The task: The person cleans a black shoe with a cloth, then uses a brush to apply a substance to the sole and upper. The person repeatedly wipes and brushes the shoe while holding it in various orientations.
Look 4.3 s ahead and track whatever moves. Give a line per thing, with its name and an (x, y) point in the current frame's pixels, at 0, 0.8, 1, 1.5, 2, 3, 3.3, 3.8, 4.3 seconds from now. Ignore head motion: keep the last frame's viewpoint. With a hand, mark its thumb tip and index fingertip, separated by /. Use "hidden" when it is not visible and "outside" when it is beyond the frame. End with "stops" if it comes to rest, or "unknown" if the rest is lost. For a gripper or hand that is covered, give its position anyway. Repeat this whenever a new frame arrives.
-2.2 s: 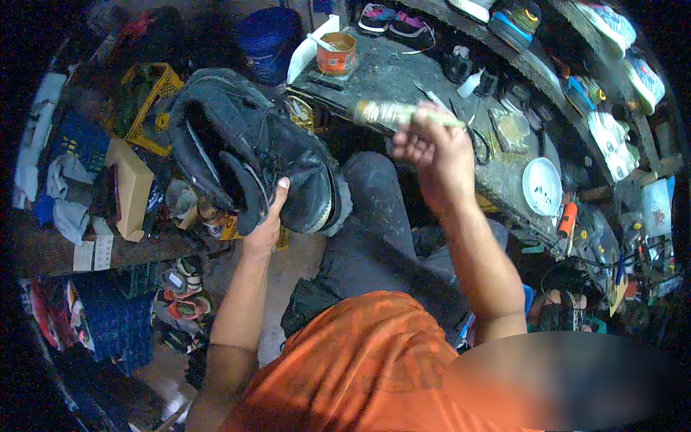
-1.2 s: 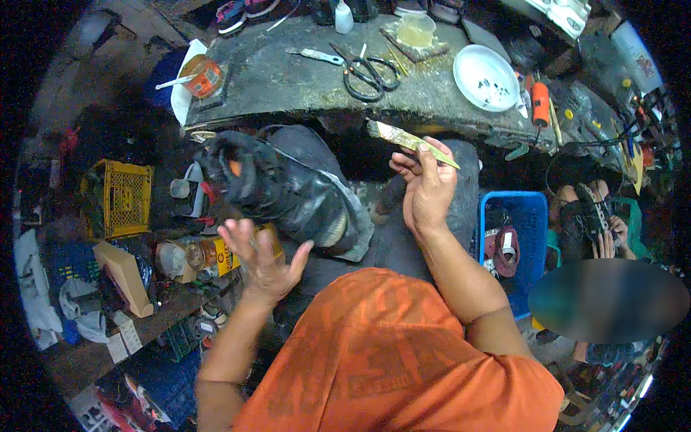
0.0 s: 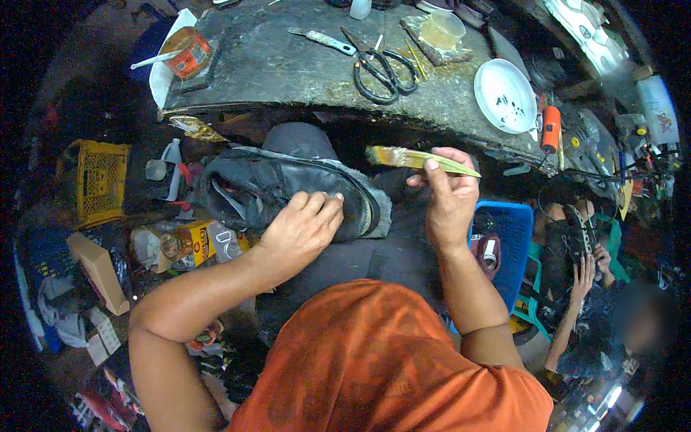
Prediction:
yellow-green handled brush: (419, 161) (395, 178) (402, 179) (380, 190) (373, 188) (374, 188) (374, 182) (373, 184) (375, 189)
left hand: (322, 228)/(335, 202) (324, 231)/(341, 203) (328, 237)/(350, 206) (329, 244)/(348, 216) (330, 242)/(348, 215) (332, 240)/(348, 212) (334, 239)/(348, 210) stops
right hand: (428, 161)/(433, 151) (394, 181)/(398, 170) (401, 183)/(404, 171) (378, 193)/(382, 182) (371, 191)/(373, 181) (375, 195)/(374, 185) (374, 189)/(374, 181) (373, 192)/(372, 182) (373, 197)/(372, 187)

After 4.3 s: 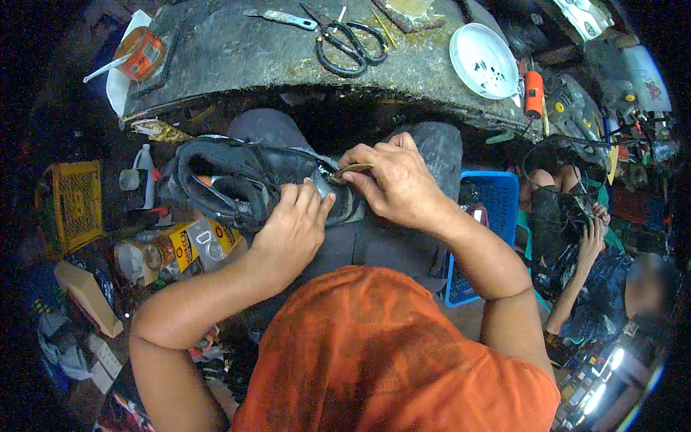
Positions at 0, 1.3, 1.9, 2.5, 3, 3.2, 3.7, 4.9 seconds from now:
black high-top shoe: (259, 181) (267, 177) (266, 178) (266, 177) (266, 176) (264, 176) (268, 173) (271, 171)
left hand: (313, 223)/(325, 193) (324, 260)/(349, 206) (321, 257)/(348, 204) (320, 259)/(351, 207) (321, 252)/(351, 207) (321, 254)/(351, 208) (317, 263)/(357, 209) (313, 258)/(358, 207)
right hand: (349, 178)/(347, 167) (350, 167)/(357, 160) (348, 169)/(351, 157) (351, 172)/(358, 161) (352, 175)/(356, 166) (351, 178)/(357, 169) (356, 170)/(370, 163) (353, 175)/(363, 165)

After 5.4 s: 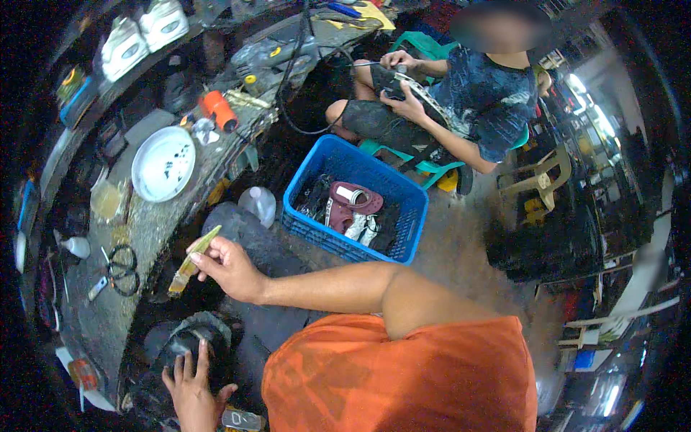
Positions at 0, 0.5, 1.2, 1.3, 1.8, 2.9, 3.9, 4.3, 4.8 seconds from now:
black high-top shoe: (181, 356) (188, 360) (188, 360) (188, 360) (186, 365) (244, 307) (225, 295) (253, 291) (243, 298)
yellow-green handled brush: (192, 260) (237, 235) (243, 223) (239, 228) (222, 227) (212, 192) (211, 144) (279, 189) (276, 220)
left hand: (232, 391)/(199, 344) (258, 387)/(242, 364) (232, 413)/(214, 398) (204, 404)/(179, 387) (180, 406)/(163, 408) (243, 320)/(202, 259) (209, 290)/(199, 272) (227, 271)/(207, 267) (215, 270)/(213, 280)
right hand: (191, 256)/(189, 253) (240, 231)/(234, 225) (247, 220)/(241, 214) (245, 223)/(238, 217) (229, 219)/(221, 217) (223, 187)/(211, 183) (231, 142)/(219, 133) (277, 192)/(280, 176) (273, 222)/(273, 213)

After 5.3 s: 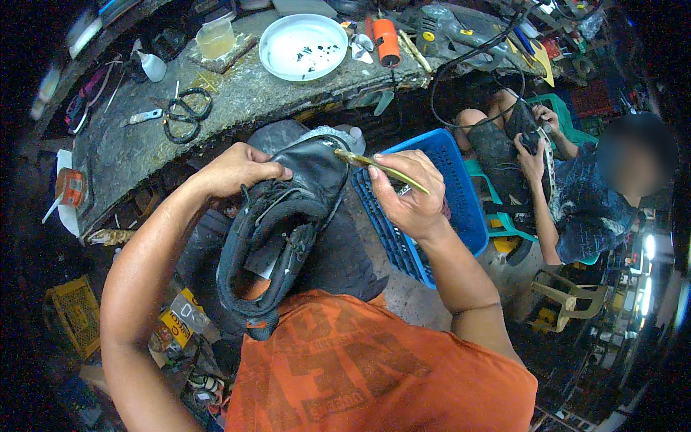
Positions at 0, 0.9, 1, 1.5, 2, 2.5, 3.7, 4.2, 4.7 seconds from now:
black high-top shoe: (287, 219) (287, 220) (287, 220) (287, 219) (285, 220) (284, 219) (276, 219) (276, 218) (174, 260)
yellow-green handled brush: (380, 170) (376, 171) (374, 169) (379, 179) (373, 193) (374, 192) (400, 195) (363, 205) (257, 97)
left hand: (287, 175)/(272, 186) (287, 176)/(272, 185) (287, 176)/(273, 186) (289, 175)/(273, 187) (287, 174)/(270, 186) (286, 174)/(272, 185) (302, 210)/(266, 163) (299, 198)/(267, 161) (149, 243)/(153, 226)
right hand: (375, 169)/(379, 160) (373, 175)/(373, 165) (370, 174)/(370, 163) (375, 181)/(375, 172) (369, 196)/(369, 188) (371, 198)/(370, 187) (394, 203)/(406, 187) (362, 216)/(364, 202) (261, 104)/(263, 85)

